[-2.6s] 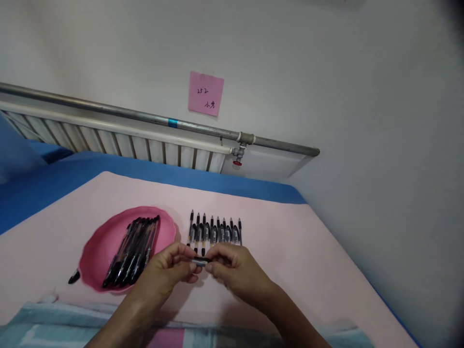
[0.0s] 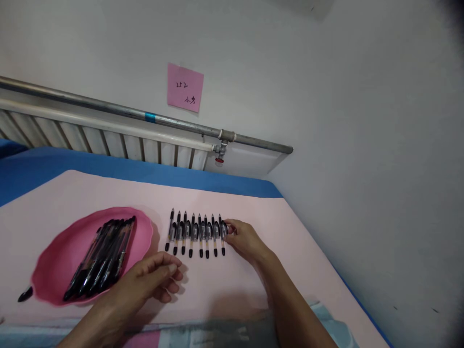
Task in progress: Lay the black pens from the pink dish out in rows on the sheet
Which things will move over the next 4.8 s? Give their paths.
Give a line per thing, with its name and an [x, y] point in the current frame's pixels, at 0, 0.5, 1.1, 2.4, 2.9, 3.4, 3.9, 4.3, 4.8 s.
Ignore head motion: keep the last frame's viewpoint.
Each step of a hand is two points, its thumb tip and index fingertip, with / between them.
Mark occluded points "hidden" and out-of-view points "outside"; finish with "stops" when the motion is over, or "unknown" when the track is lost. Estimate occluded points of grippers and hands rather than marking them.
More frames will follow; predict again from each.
black gel pen: hidden hidden hidden [170, 253] [169, 280] [167, 279] [163, 274] [165, 270] [162, 263]
clear and black pen cap: hidden hidden hidden [186, 216] [193, 240] [229, 217] [182, 252] [179, 254] hidden
left hand: [180, 263]/[180, 267] [179, 262]/[180, 266] [73, 226]/[76, 228] [167, 264]/[169, 250] [179, 265]/[178, 275] [177, 266]/[177, 284] [171, 256]/[178, 259] [173, 255]/[178, 258] [169, 251]/[173, 247]
right hand: [228, 238]/[221, 227] [234, 237]/[222, 224] [231, 227]/[226, 229] [197, 237]/[191, 242] [186, 240]/[186, 250] [221, 214]/[220, 223] [173, 261]/[174, 267] [172, 272]/[182, 277] [168, 271]/[168, 274]

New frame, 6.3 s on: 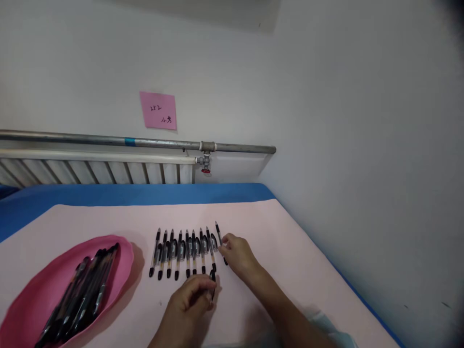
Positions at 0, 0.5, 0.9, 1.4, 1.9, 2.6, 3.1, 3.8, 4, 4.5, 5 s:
black gel pen: [221, 243] [216, 247] [214, 246] [209, 245] stops
clear and black pen cap: [212, 280] [205, 274] [202, 276] [199, 271] [204, 260] [222, 240] [220, 240] stops
left hand: [214, 292]/[218, 289] [207, 282]/[210, 279] [203, 277]/[203, 274] [199, 272]/[194, 267] [199, 270]/[197, 269] [199, 271]/[199, 270] [199, 273]/[199, 272] [198, 274]/[198, 272] [191, 270]/[195, 270] [92, 253]/[91, 257] [87, 246]/[86, 250]
right hand: [222, 247]/[220, 245] [221, 252]/[216, 249] [220, 248]/[215, 248] [207, 262]/[202, 259] [212, 256]/[211, 252] [226, 242]/[221, 240] [224, 243]/[218, 236] [224, 239]/[218, 236] stops

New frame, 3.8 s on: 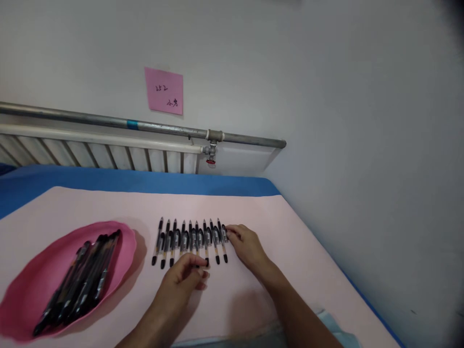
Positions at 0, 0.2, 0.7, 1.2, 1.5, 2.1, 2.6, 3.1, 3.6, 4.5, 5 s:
black gel pen: hidden hidden hidden [87, 237] [144, 235] [178, 276] [178, 273] [185, 279] [234, 243] stops
clear and black pen cap: hidden hidden hidden hidden [168, 247] [200, 265] [219, 254] [195, 304] [239, 260] [238, 253] [245, 244]
left hand: [206, 267]/[206, 265] [200, 263]/[203, 262] [98, 238]/[97, 242] [93, 231]/[91, 235] [128, 222]/[128, 227] [191, 267]/[189, 276] [183, 254]/[187, 258] [192, 261]/[188, 267] [195, 258]/[194, 257] stops
right hand: [232, 232]/[225, 229] [233, 229]/[229, 228] [233, 229]/[229, 230] [232, 229]/[228, 230] [231, 227]/[228, 231] [207, 255]/[208, 257] [220, 241]/[225, 246] [187, 283]/[187, 288] [233, 245]/[239, 251] [235, 241]/[241, 248] [240, 234]/[243, 242]

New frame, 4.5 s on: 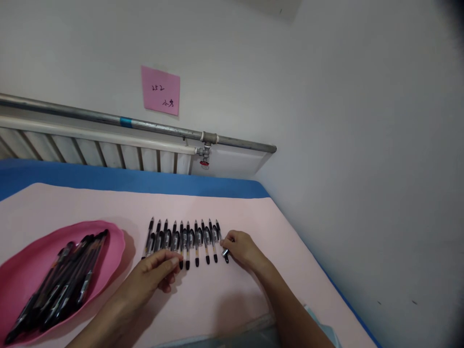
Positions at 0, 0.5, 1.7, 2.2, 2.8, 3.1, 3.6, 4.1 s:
clear and black pen cap: [225, 252] [232, 244] [231, 237] [232, 231] [225, 234] stops
left hand: [180, 257]/[181, 259] [179, 257]/[181, 259] [177, 259]/[179, 259] [174, 260]/[178, 259] [178, 259]/[178, 260] [176, 258]/[177, 260] [165, 249]/[166, 249] [164, 301]/[168, 287]
right hand: [223, 241]/[229, 247] [228, 234]/[230, 242] [234, 243]/[228, 237] [236, 238]/[233, 235] [231, 241]/[225, 241] [230, 242]/[223, 240] [235, 236]/[227, 231] [240, 232]/[233, 229]

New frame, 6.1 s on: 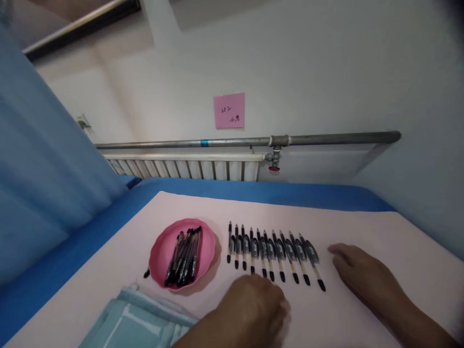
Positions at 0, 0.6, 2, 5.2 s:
bunch of black capped pens: [176, 257] [177, 252] [175, 242] [182, 241]
left hand: [269, 289]/[268, 291] [177, 251]/[178, 249] [177, 247]/[175, 251] [185, 252]/[186, 249]

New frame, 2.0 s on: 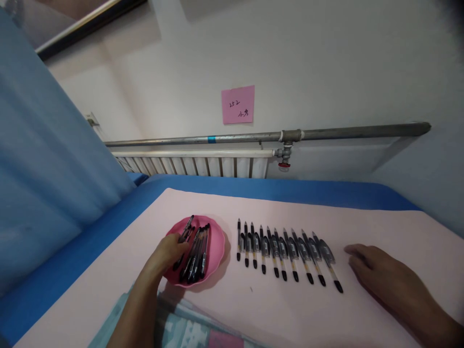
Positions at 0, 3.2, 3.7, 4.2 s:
left hand: [186, 244]/[184, 248] [194, 249]/[195, 246] [198, 240]/[193, 244] [191, 250]/[192, 246]

